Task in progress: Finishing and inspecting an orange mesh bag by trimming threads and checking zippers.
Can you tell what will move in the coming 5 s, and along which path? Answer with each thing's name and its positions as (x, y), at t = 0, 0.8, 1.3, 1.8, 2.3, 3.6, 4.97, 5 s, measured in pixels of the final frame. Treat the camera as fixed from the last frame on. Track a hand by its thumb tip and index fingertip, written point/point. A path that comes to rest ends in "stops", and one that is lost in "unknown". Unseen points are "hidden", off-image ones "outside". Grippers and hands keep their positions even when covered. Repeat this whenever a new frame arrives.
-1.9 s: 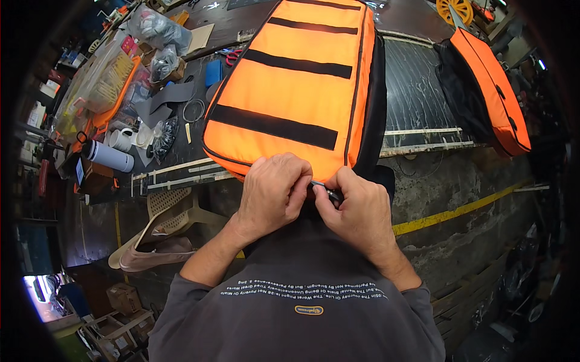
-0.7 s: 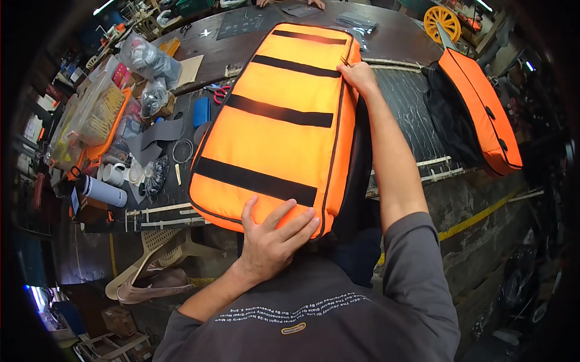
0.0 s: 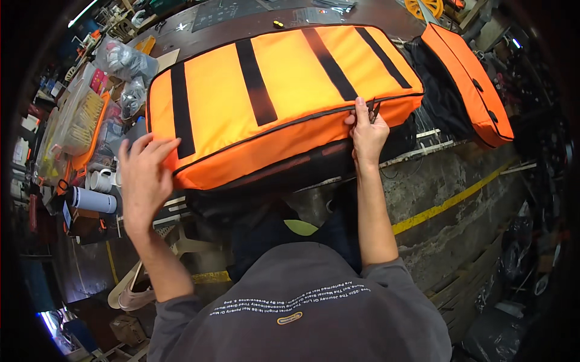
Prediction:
small metal thread snips: (373, 112) (358, 116) (351, 121) (339, 119) (351, 123) (357, 112) (344, 122) (342, 122)
left hand: (163, 165)/(176, 142) (329, 107)/(328, 102) (318, 94)/(313, 100) (323, 98)/(317, 104) (289, 101)/(287, 127) (316, 104)/(311, 102) (321, 96)/(316, 99) (321, 96)/(316, 99)
right hand: (358, 97)/(351, 110) (338, 107)/(338, 114) (339, 113)/(348, 110) (330, 116)/(341, 115) (328, 110)/(336, 129) (342, 105)/(334, 112) (336, 117)/(346, 121) (334, 117)/(344, 121)

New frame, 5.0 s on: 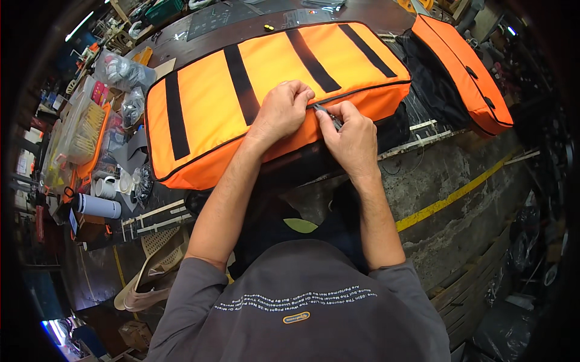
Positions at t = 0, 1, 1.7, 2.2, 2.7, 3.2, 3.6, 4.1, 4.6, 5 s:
small metal thread snips: (330, 116) (325, 123) (306, 96) (305, 100) (318, 91) (331, 83) (340, 77) (397, 89) (305, 99) (297, 103)
left hand: (308, 92)/(305, 95) (285, 195)/(286, 185) (270, 113)/(268, 105) (273, 112)/(270, 111) (275, 118)/(270, 121) (275, 119)/(272, 116) (254, 139)/(250, 142) (272, 119)/(273, 112) (269, 112)/(268, 114) (273, 106)/(272, 115)
right hand: (321, 111)/(332, 115) (311, 117)/(316, 106) (292, 100)/(306, 99) (302, 110)/(302, 91) (299, 108)/(289, 103) (291, 112)/(284, 106) (334, 82)/(335, 68) (385, 87)/(392, 79) (305, 103)/(306, 93) (296, 108)/(297, 100)

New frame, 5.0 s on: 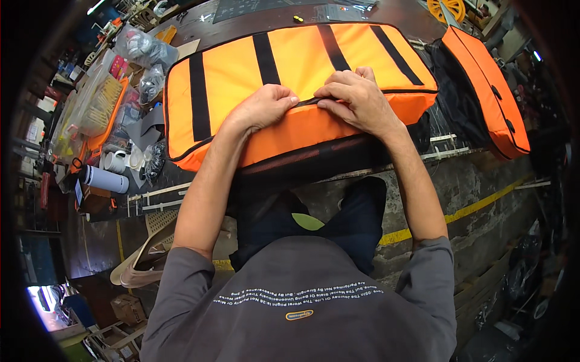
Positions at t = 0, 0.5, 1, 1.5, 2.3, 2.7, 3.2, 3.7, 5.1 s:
large orange bag with black strips and mesh flaps: (297, 100) (297, 99) (295, 99) (285, 106) (261, 109) (275, 104) (297, 102) stops
small metal thread snips: (323, 100) (314, 100) (325, 91) (322, 86) (236, 161) (241, 184) (239, 203) (264, 220) hidden
left hand: (297, 98)/(294, 108) (298, 98)/(295, 110) (297, 102)/(293, 109) (168, 139)/(170, 134) (179, 158)/(168, 148) (199, 115)/(170, 84) (186, 62)/(184, 65) (169, 69)/(170, 67) (168, 167)/(170, 165)
right hand: (321, 104)/(322, 96) (317, 104)/(317, 97) (321, 93)/(322, 91) (306, 101)/(313, 80) (220, 159)/(231, 154) (227, 176)/(238, 173) (222, 200)/(243, 194) (243, 214)/(258, 208) (438, 106)/(430, 113)

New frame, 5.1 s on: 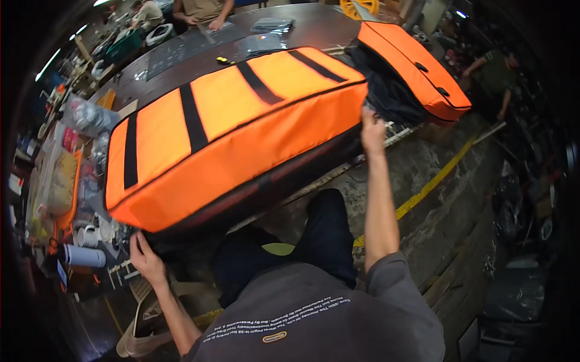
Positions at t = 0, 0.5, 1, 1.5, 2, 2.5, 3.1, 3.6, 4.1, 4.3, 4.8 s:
large orange bag with black strips and mesh flaps: (237, 145) (239, 156) (227, 157) (222, 128) (229, 126) (203, 143) (223, 123) (234, 112) (240, 116) (255, 118) (241, 116)
small metal thread snips: hidden hidden hidden (299, 148) (325, 146) (322, 156) outside outside outside outside (322, 110)
left hand: (137, 230)/(139, 228) (112, 178)/(118, 180) (104, 204)/(106, 182) (103, 144)/(105, 129) (107, 179)/(99, 148) (108, 206)/(105, 196) (69, 79)/(75, 81) (91, 67)/(94, 68) (96, 71)/(100, 74) (114, 70)/(109, 72) (239, 152)/(237, 132)
right hand: (369, 103)/(363, 112) (381, 60)/(382, 75) (383, 55)/(381, 61) (276, 160)/(286, 136) (308, 153)/(309, 142) (313, 148)/(309, 135) outside outside outside outside (297, 108)/(299, 102)

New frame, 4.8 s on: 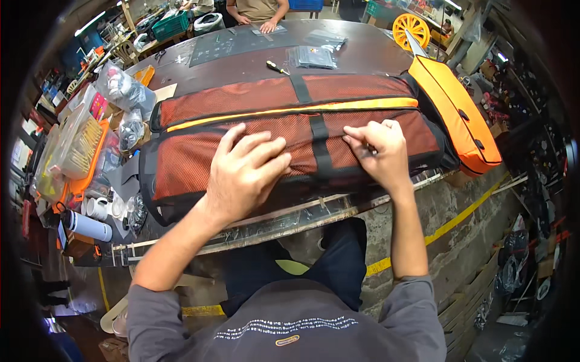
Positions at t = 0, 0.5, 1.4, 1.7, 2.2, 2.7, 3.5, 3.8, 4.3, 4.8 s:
large orange bag with black strips and mesh flaps: (290, 136) (295, 170) (298, 166) (298, 165) (299, 163) (297, 168) (297, 171) (293, 172) (289, 185) (289, 190)
small metal thread snips: (370, 148) (366, 209) (358, 212) (367, 210) (373, 170) (364, 172) (365, 188) (341, 179) (368, 195) (358, 203)
left hand: (283, 173)/(286, 154) (325, 165)/(322, 157) (331, 140)/(335, 134) (332, 146)/(338, 139) (334, 147)/(335, 142) (338, 155)/(339, 148) (310, 163)/(322, 140) (307, 171)/(315, 143) (323, 173)/(320, 167) (327, 171)/(328, 170)
right hand: (346, 141)/(350, 135) (353, 186)/(355, 183) (350, 185)/(352, 180) (354, 185)/(357, 179) (364, 167)/(371, 158) (355, 167)/(364, 163) (340, 185)/(348, 183) (326, 177)/(338, 181) (345, 188)/(353, 180) (348, 199)/(361, 196)

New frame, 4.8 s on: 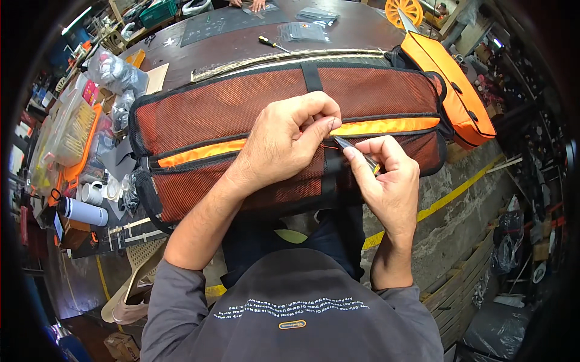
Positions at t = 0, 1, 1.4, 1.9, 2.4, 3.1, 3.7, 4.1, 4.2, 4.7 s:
large orange bag with black strips and mesh flaps: (290, 142) (299, 141) (299, 133) (300, 132) (299, 130) (302, 133) stops
small metal thread snips: (359, 155) (350, 170) (360, 183) (348, 178) (345, 169) (343, 185) (342, 193) (340, 195) (340, 194) (333, 193)
left hand: (327, 122)/(328, 121) (305, 177)/(307, 171) (312, 162)/(314, 158) (318, 168)/(317, 164) (318, 158)/(316, 155) (310, 166)/(308, 165) (297, 173)/(296, 167) (305, 178)/(301, 178) (303, 176)/(300, 175) (308, 173)/(304, 174)
right hand: (349, 150)/(362, 148) (347, 165)/(346, 155) (348, 171)/(345, 174) (333, 168)/(333, 176) (331, 161)/(329, 167) (331, 177)/(335, 177) (332, 189)/(341, 184) (330, 192)/(339, 186) (330, 191)/(340, 185) (324, 193)/(335, 183)

